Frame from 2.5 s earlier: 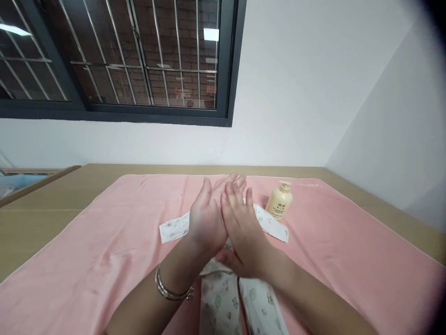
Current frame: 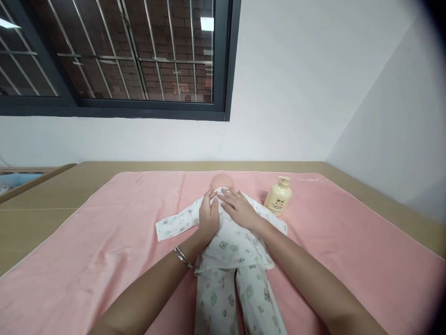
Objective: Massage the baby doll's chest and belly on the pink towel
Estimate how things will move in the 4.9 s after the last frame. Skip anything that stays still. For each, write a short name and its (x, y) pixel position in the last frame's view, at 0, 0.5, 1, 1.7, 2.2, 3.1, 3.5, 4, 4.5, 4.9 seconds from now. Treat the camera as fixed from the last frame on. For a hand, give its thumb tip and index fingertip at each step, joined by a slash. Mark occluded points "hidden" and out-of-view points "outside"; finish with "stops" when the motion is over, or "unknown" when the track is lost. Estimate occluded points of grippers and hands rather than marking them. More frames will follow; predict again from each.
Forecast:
left hand: (215, 199)/(214, 190) (215, 198)/(217, 191) (217, 200)/(219, 195) (219, 205)/(223, 198) (221, 200)/(220, 192) (221, 202)/(221, 194) (221, 202)/(221, 194) (226, 208)/(225, 198) (223, 203)/(224, 198) (222, 205)/(225, 198)
right hand: (223, 206)/(218, 196) (222, 207)/(213, 200) (225, 213)/(230, 198) (227, 204)/(228, 190) (228, 208)/(229, 198) (229, 202)/(230, 192) stops

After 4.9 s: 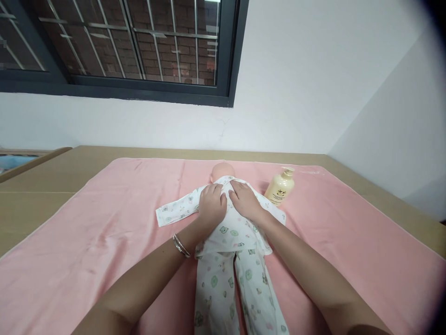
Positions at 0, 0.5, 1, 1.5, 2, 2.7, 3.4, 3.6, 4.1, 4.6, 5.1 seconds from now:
baby doll in white patterned pajamas: (231, 231) (229, 230) (229, 230) (235, 230) (226, 230) (227, 230) (229, 229) (228, 229) (227, 231) (225, 229) (239, 225)
left hand: (222, 193)/(225, 187) (222, 192)/(223, 183) (227, 193)/(224, 186) (227, 197)/(225, 191) (220, 190)/(218, 182) (221, 192)/(219, 183) (221, 192)/(222, 184) (221, 191)/(221, 184) (207, 185)/(214, 182) (203, 182)/(211, 182) (227, 179)/(227, 169)
right hand: (231, 190)/(228, 183) (232, 191)/(231, 183) (232, 192)/(228, 184) (231, 188)/(227, 182) (228, 197)/(228, 185) (226, 195)/(228, 185) (225, 194)/(228, 182) (223, 200)/(226, 183) (223, 204)/(219, 190) (222, 205)/(220, 187) (259, 187)/(254, 168)

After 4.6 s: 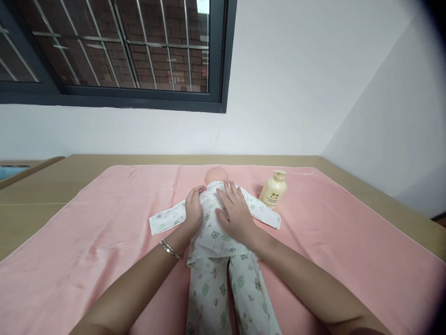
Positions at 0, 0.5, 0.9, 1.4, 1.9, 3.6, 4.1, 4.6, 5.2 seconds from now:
baby doll in white patterned pajamas: (220, 235) (232, 231) (215, 232) (215, 232) (215, 232) (215, 232) (215, 232) (220, 237) (216, 237)
left hand: (197, 189)/(205, 188) (219, 185)/(220, 175) (246, 159)/(255, 164) (252, 160)/(265, 164) (251, 194)/(272, 202) (234, 220)/(245, 203) (199, 176)/(208, 170) (209, 194)/(213, 187) (206, 193)/(211, 189)
right hand: (216, 212)/(214, 193) (251, 192)/(246, 173) (284, 174)/(278, 163) (274, 178)/(273, 169) (269, 171)/(270, 172) (218, 300)/(217, 239) (215, 212)/(210, 191) (219, 206)/(219, 192) (214, 221)/(213, 202)

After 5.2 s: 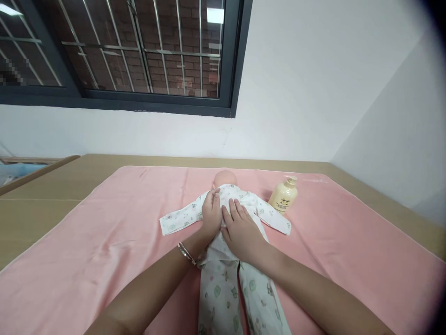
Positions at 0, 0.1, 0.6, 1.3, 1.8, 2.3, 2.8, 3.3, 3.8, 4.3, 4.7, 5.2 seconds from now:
baby doll in white patterned pajamas: (227, 240) (229, 240) (233, 237) (231, 238) (231, 238) (233, 237) (232, 239) (238, 239) (232, 238) (233, 238) (232, 239) (237, 238)
left hand: (217, 195)/(221, 191) (220, 197)/(222, 191) (225, 201)/(229, 194) (223, 197)/(223, 189) (228, 198)/(226, 189) (227, 199)/(227, 190) (227, 199)/(227, 190) (227, 208)/(230, 197) (225, 196)/(226, 191) (224, 198)/(226, 191) (224, 199)/(226, 192) (226, 204)/(230, 206)
right hand: (224, 223)/(224, 204) (227, 218)/(222, 202) (238, 199)/(233, 191) (233, 205)/(232, 195) (234, 208)/(233, 198) (235, 204)/(233, 189) (234, 206)/(235, 197) (236, 202)/(235, 187) (232, 205)/(233, 197) (232, 203)/(233, 191) (234, 204)/(239, 202) (234, 199)/(236, 198)

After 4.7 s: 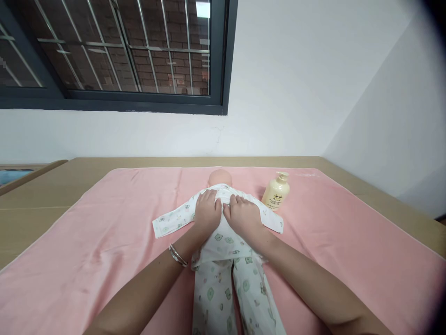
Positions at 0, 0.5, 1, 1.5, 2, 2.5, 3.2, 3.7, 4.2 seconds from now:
left hand: (217, 199)/(219, 191) (219, 204)/(223, 205) (219, 199)/(222, 193) (219, 199)/(221, 191) (219, 199)/(221, 191) (218, 199)/(220, 191) (214, 198)/(213, 188) (214, 197)/(215, 189) (257, 219)/(255, 201)
right hand: (226, 204)/(232, 200) (227, 198)/(229, 197) (225, 209)/(223, 202) (224, 201)/(225, 188) (225, 202)/(226, 189) (225, 202)/(226, 188) (222, 201)/(221, 186) (221, 205)/(217, 192) (261, 185)/(259, 171)

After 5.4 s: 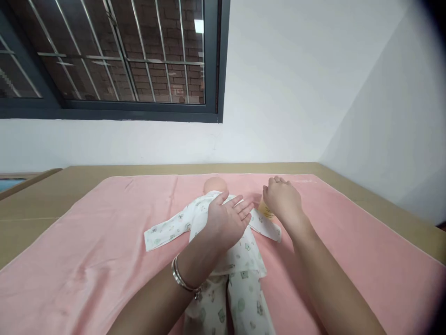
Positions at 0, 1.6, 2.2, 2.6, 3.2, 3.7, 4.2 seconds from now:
right hand: (268, 186)/(270, 183) (231, 274)/(228, 220) (251, 265)/(253, 212) (191, 306)/(180, 258) (217, 216)/(214, 203) (216, 222)/(212, 207) (220, 210)/(221, 200)

